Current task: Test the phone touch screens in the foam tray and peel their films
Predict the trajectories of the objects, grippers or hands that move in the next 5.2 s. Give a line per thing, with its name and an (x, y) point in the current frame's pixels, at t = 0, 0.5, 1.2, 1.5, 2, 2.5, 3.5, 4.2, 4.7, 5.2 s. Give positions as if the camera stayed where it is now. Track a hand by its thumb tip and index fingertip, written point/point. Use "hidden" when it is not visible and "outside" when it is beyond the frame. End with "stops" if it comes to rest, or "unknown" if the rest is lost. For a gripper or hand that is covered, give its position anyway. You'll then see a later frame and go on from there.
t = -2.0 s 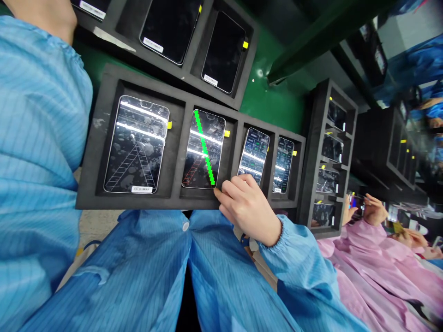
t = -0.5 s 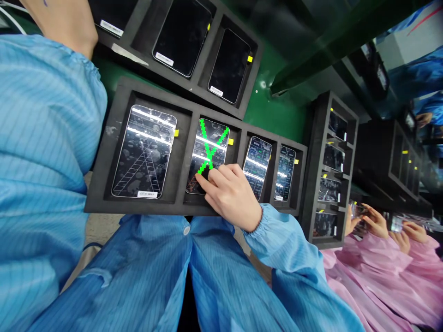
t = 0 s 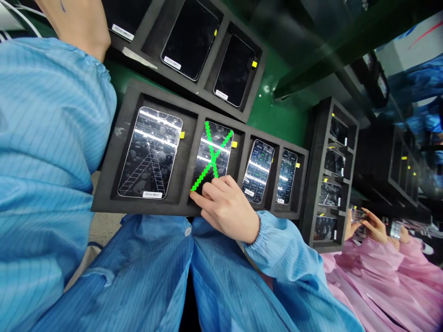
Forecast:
right hand: (200, 201)/(193, 196) (198, 145)/(183, 136) (177, 152)/(167, 144) (149, 179)/(147, 173) (136, 179)/(138, 179) (162, 120)/(150, 111) (163, 183)/(162, 179) (204, 191)/(189, 184) (248, 185)/(237, 174) (186, 159)/(183, 140)

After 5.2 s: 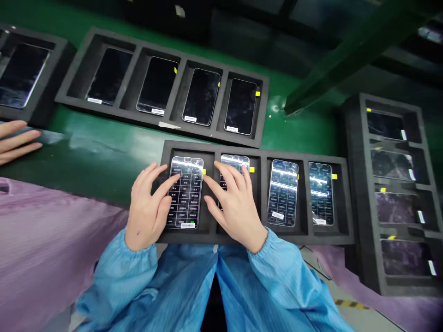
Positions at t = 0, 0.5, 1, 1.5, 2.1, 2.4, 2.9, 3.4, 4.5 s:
left hand: (167, 197)/(180, 173) (175, 200)/(180, 173) (177, 204)/(185, 177) (203, 182)/(210, 165) (202, 179)/(204, 178) (203, 177)/(204, 179) (201, 188)/(203, 186) (201, 187)/(203, 186) (197, 211)/(202, 194)
right hand: (207, 194)/(203, 178) (250, 189)/(245, 175) (263, 191)/(260, 172) (254, 184)/(251, 176) (256, 184)/(246, 176) (258, 185)/(245, 179) (262, 192)/(245, 187) (263, 191)/(247, 185) (262, 200)/(246, 190)

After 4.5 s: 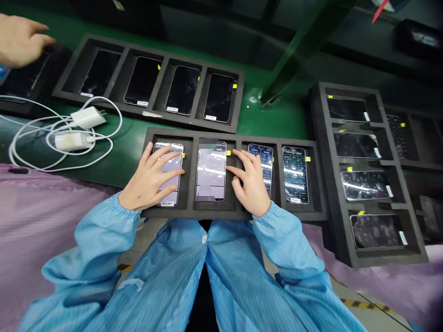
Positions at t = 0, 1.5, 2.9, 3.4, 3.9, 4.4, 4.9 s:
left hand: (176, 186)/(184, 174) (143, 187)/(157, 163) (163, 170)/(169, 148) (141, 218)/(152, 187) (139, 230)/(151, 202) (139, 234)/(149, 200) (142, 233)/(153, 202)
right hand: (237, 177)/(224, 170) (218, 177)/(217, 160) (225, 163)/(222, 156) (208, 202)/(204, 196) (205, 201)/(201, 195) stops

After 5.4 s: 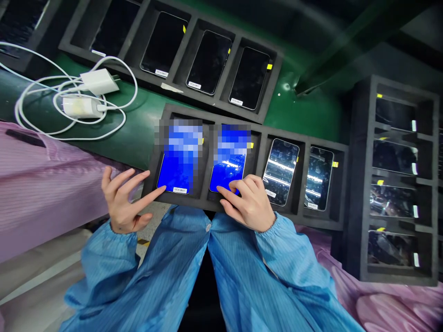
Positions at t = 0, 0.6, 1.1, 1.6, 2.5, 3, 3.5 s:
smartphone with silver edge: (180, 160) (180, 160) (180, 160) (180, 160) (178, 169) (215, 232) (218, 237)
clear screen film with yellow tab: (180, 160) (180, 160) (180, 160) (180, 160) (178, 169) (211, 249) (218, 265)
left hand: (151, 220)/(165, 188) (145, 222)/(161, 188) (154, 172)/(165, 147) (182, 122)/(186, 128) (142, 119)/(200, 152) (171, 184)/(251, 231) (186, 193)/(252, 228)
right hand: (222, 198)/(218, 188) (222, 198)/(221, 193) (248, 169)/(243, 165) (200, 143)/(205, 142) (181, 191)/(191, 196) outside/(239, 295) outside/(244, 312)

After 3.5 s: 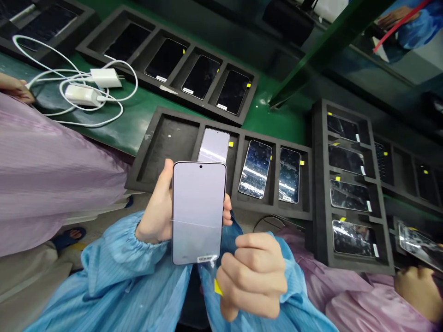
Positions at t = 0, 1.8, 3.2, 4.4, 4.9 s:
smartphone with silver edge: (198, 212) (203, 211) (204, 206) hidden hidden
clear screen film with yellow tab: (196, 245) (186, 223) (183, 123) (171, 198) (173, 207)
left hand: (172, 158)/(226, 190) (195, 172)/(230, 182) (188, 166)/(225, 173) unknown
right hand: (217, 311)/(217, 274) (199, 184)/(198, 194) (223, 184)/(210, 163) (175, 250)/(167, 178) (178, 250)/(161, 181)

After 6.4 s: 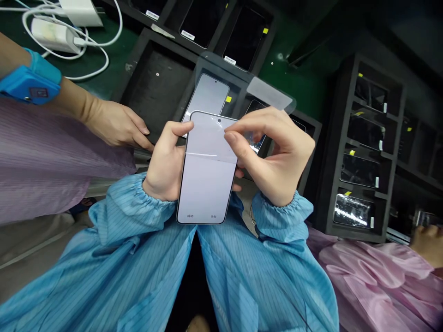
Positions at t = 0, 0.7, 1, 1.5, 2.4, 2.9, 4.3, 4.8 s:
smartphone with silver edge: (208, 168) (215, 178) (216, 177) (207, 170) (209, 172) (212, 172) (192, 147) (147, 90)
clear screen film with yellow tab: (239, 97) (294, 43) (299, 26) (208, 165) (210, 176) (209, 178) (195, 145) (148, 89)
left hand: (193, 119)/(238, 138) (199, 121)/(250, 152) (201, 117)/(250, 149) (197, 121)/(241, 142) (192, 143)/(239, 146) (193, 146)/(242, 149) (172, 111)/(211, 112) (134, 47)/(169, 62)
right hand: (227, 133)/(225, 135) (258, 84)/(257, 97) (264, 86)/(257, 98) (260, 139)/(240, 135) (234, 182)/(231, 180) (227, 199)/(227, 194) (195, 191)/(223, 133) (250, 133)/(252, 118)

